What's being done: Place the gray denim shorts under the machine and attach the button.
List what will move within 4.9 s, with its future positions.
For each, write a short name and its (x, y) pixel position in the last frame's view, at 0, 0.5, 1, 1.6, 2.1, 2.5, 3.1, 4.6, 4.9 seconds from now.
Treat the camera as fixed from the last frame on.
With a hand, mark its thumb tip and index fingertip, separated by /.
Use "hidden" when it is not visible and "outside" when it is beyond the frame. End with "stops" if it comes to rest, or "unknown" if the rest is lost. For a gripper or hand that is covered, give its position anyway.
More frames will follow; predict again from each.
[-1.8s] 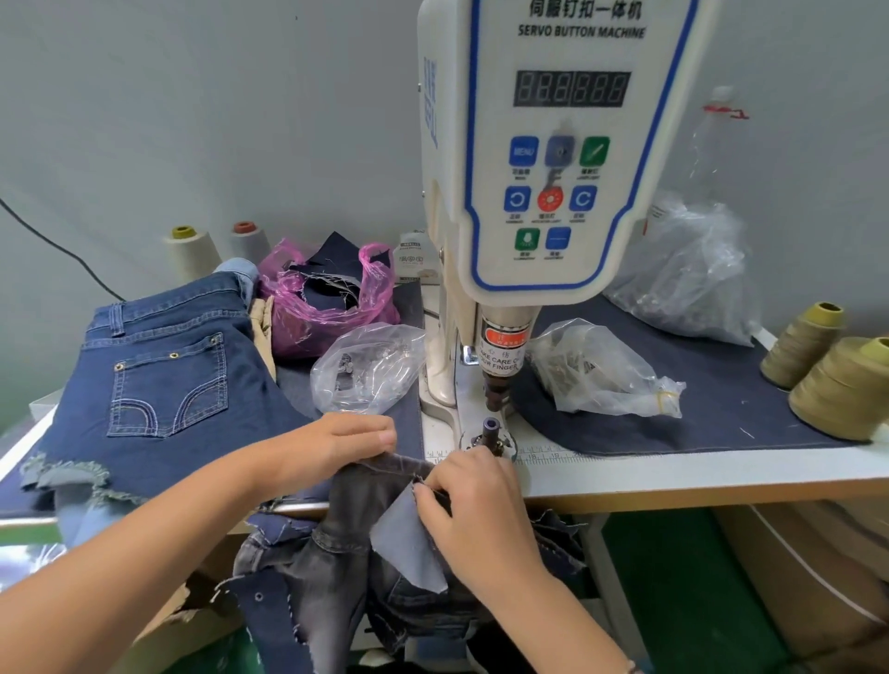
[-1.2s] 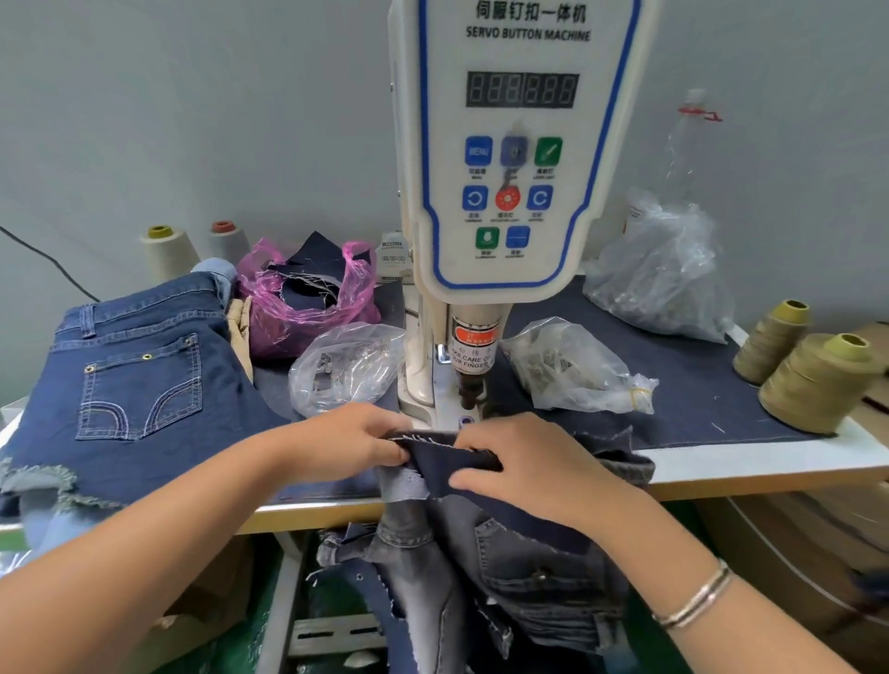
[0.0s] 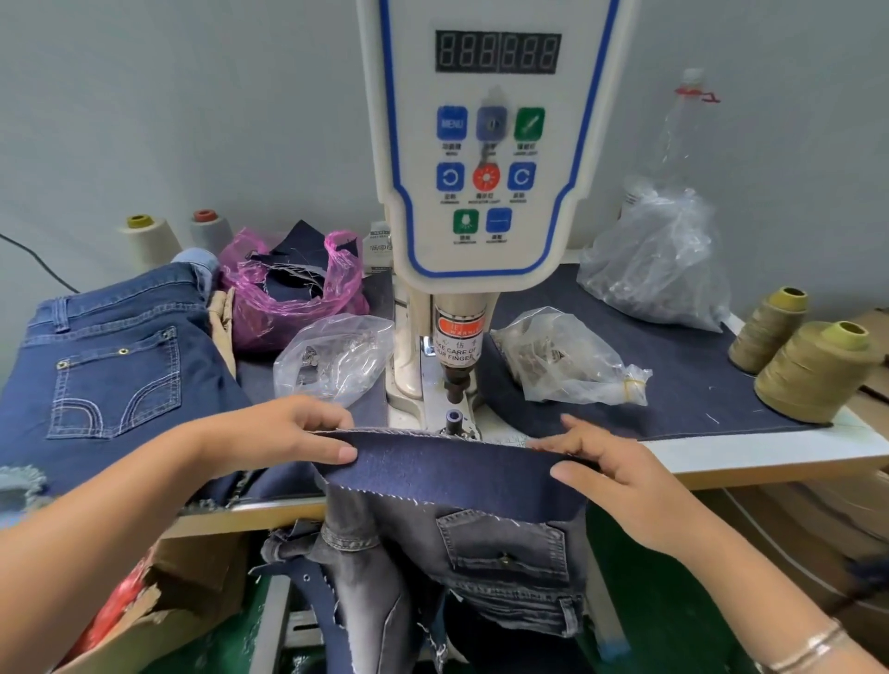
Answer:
gray denim shorts: (444, 542) (410, 517) (395, 521) (389, 521) (387, 523) stops
left hand: (361, 456)/(339, 462) (301, 435)/(319, 427) (284, 423)/(307, 421) (265, 419)/(271, 426) (261, 417)/(264, 428) (263, 417)/(262, 430) (301, 426)/(309, 432) (303, 425)/(300, 436) (303, 424)/(301, 434)
right hand: (544, 462)/(537, 471) (479, 405)/(463, 405) (482, 403)/(474, 390) (476, 407)/(478, 401) (478, 403)/(487, 401) (479, 401)/(488, 397) (585, 350)/(583, 357) (543, 351)/(541, 361) (551, 325)/(560, 333)

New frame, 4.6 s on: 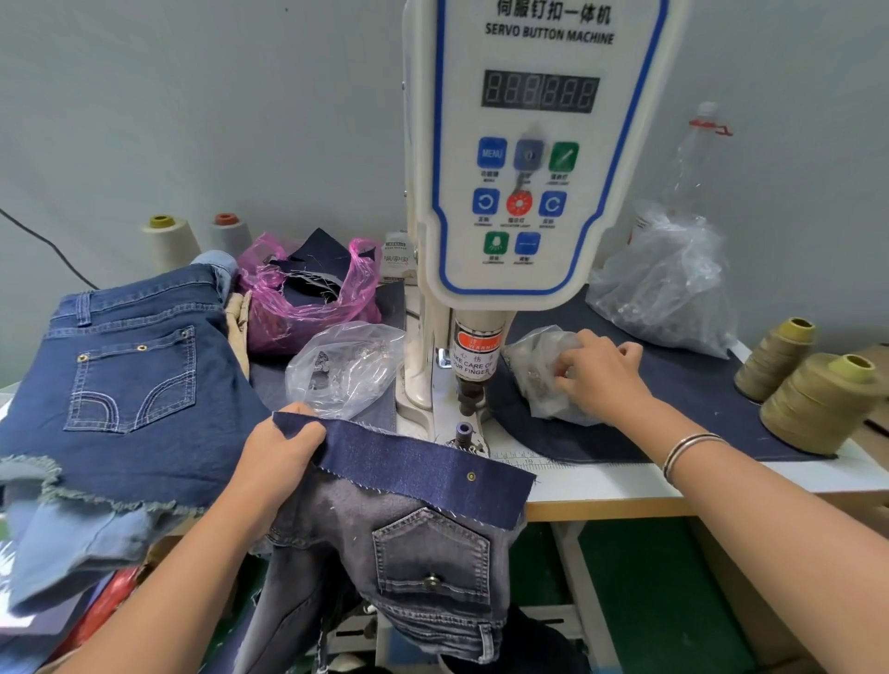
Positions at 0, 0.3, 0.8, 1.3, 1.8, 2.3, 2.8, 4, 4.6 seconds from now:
gray denim shorts: (393, 539) (394, 538) (389, 545) (388, 547) (387, 549) (383, 551) (371, 547) (363, 554) (357, 549)
right hand: (552, 369)/(550, 378) (563, 344)/(571, 352) (470, 415)/(477, 429) (459, 421)/(466, 428) (473, 415)/(463, 419) (340, 378)/(324, 377) (325, 371)/(326, 372) (329, 369)/(328, 364) (328, 373)/(315, 369)

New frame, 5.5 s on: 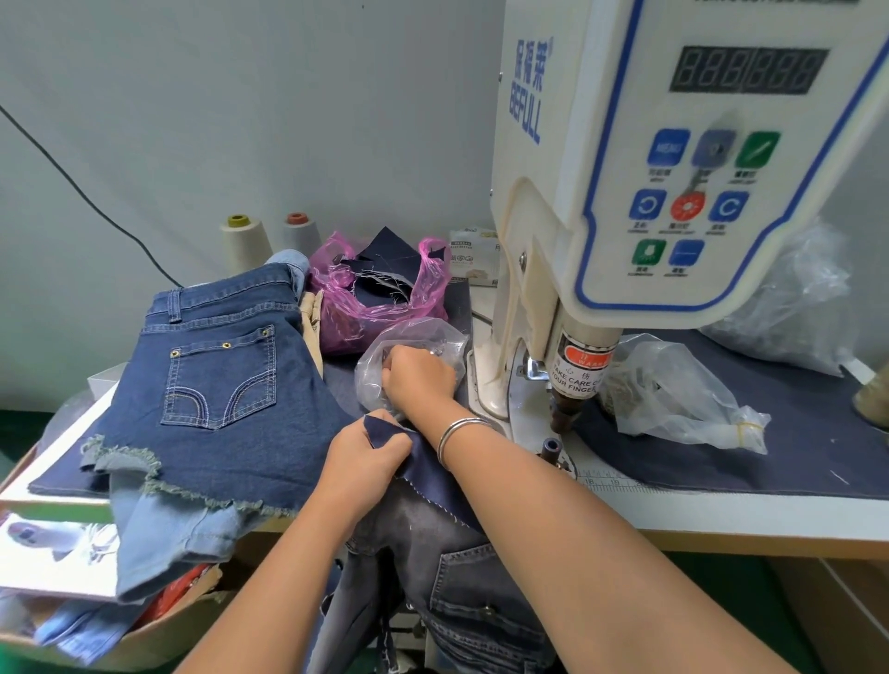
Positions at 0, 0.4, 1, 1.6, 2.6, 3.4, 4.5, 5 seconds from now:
gray denim shorts: (438, 563) (456, 565) (461, 560) (493, 584) (605, 559) (597, 560) (563, 574) (461, 545)
left hand: (394, 437)/(389, 450) (392, 435)/(389, 449) (390, 436)/(385, 451) (491, 478)/(478, 485) (522, 448)/(523, 455) (514, 439)/(518, 438) (523, 480)/(496, 480) (415, 426)/(418, 432)
right hand: (393, 364)/(392, 365) (486, 472)/(489, 482) (550, 435)/(562, 444) (530, 524)/(526, 472) (656, 441)/(665, 452) (645, 432)/(653, 445) (671, 459)/(656, 446) (634, 379)/(627, 376)

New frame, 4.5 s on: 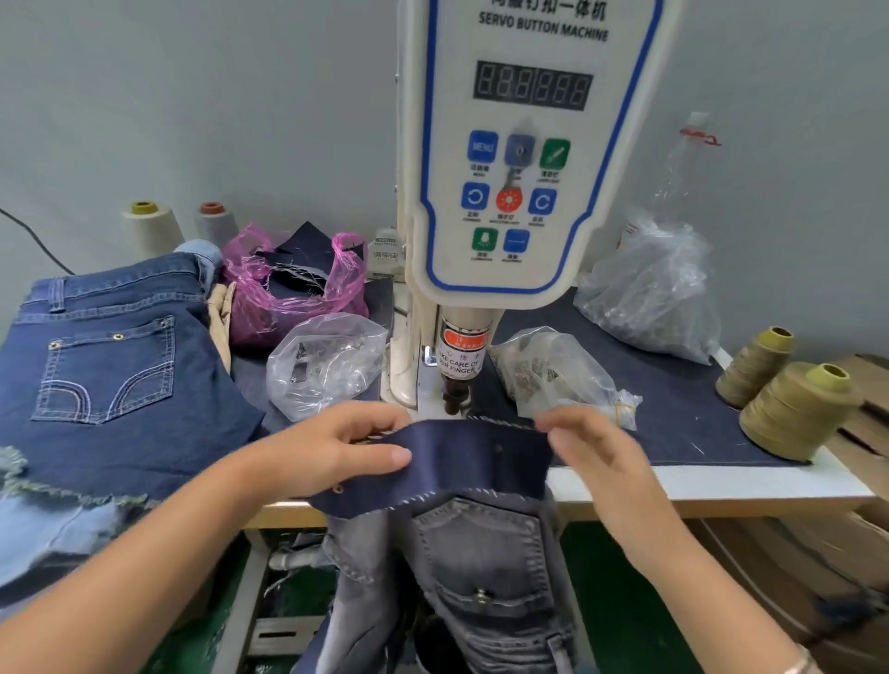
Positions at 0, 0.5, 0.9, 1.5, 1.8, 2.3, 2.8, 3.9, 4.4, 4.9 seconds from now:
gray denim shorts: (444, 542) (367, 530) (366, 526) (367, 523) (366, 525) (366, 528) (365, 529) (363, 541) (349, 544) (346, 548)
left hand: (411, 457)/(391, 461) (325, 417)/(326, 422) (330, 420)/(321, 427) (332, 422)/(331, 426) (332, 422)/(331, 426) (333, 422)/(328, 431) (333, 420)/(324, 430) (321, 433)/(305, 442) (323, 432)/(311, 444) (333, 431)/(310, 445)
right hand: (542, 433)/(532, 422) (536, 368)/(532, 367) (539, 377)/(538, 364) (537, 373)/(534, 375) (539, 368)/(528, 378) (537, 367)/(533, 372) (538, 354)/(554, 367) (459, 410)/(444, 423) (436, 436)/(420, 430) (318, 364)/(314, 379)

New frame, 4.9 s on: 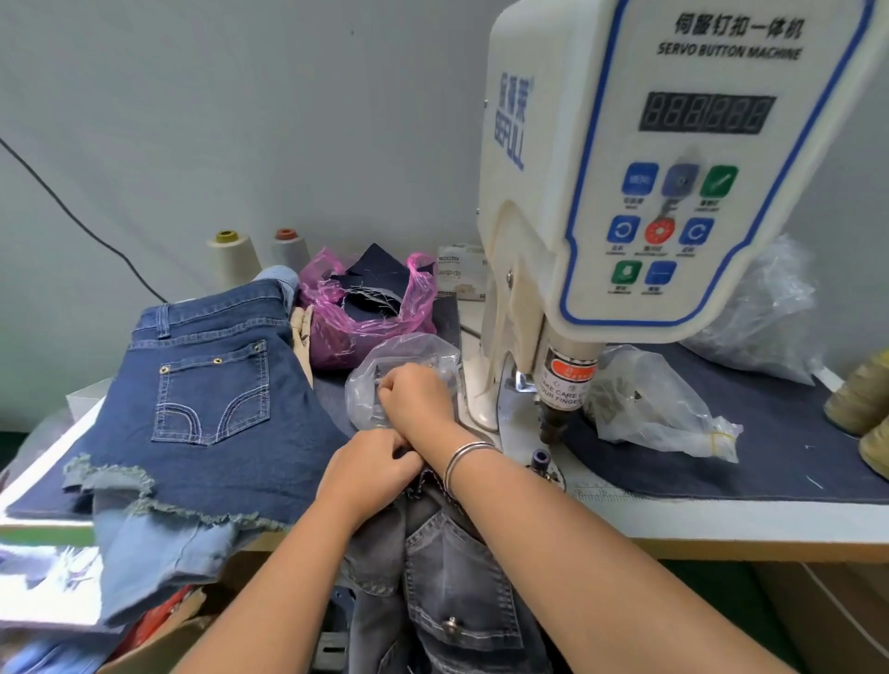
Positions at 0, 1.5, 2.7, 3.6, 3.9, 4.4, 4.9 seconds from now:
gray denim shorts: (433, 577) (445, 584) (451, 574) (366, 545) (363, 545) (587, 640) (588, 611)
left hand: (415, 455)/(392, 468) (410, 456)/(397, 469) (404, 450)/(392, 463) (350, 378)/(381, 360) (388, 351)/(434, 320) (523, 559)/(518, 496) (545, 520)/(540, 504)
right hand: (393, 385)/(389, 400) (538, 455)/(542, 454) (477, 602)/(497, 574) (450, 390)/(438, 324) (453, 544)/(488, 498) (578, 580)/(610, 586) (605, 543)/(633, 545)

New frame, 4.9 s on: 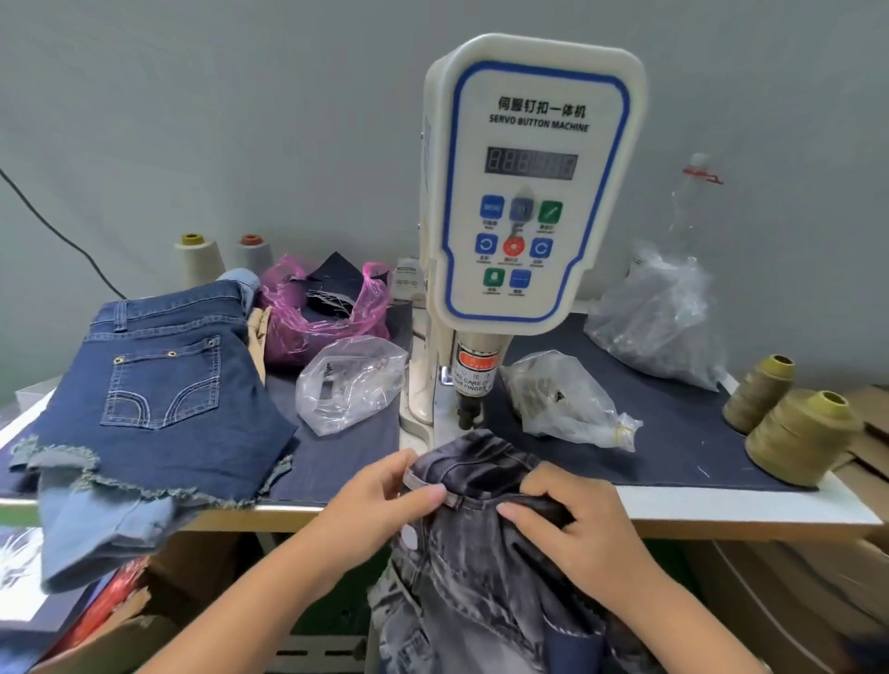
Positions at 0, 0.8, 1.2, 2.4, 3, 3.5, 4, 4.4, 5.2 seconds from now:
gray denim shorts: (479, 563) (453, 556) (464, 524) (457, 530) (459, 538) (456, 531) (434, 541) (441, 531) (428, 553)
left hand: (451, 489)/(454, 479) (455, 461)/(445, 460) (449, 417)/(448, 426) (444, 421)/(448, 421) (443, 423)/(446, 423) (445, 428)/(443, 429) (419, 440)/(414, 436) (436, 429)/(426, 436) (407, 427)/(401, 433)
right hand: (495, 505)/(519, 507) (504, 518)/(478, 498) (494, 415)/(484, 425) (510, 459)/(493, 448) (510, 458)/(499, 439) (510, 466)/(500, 449) (547, 388)/(547, 389) (550, 394)/(547, 390) (557, 396)/(552, 389)

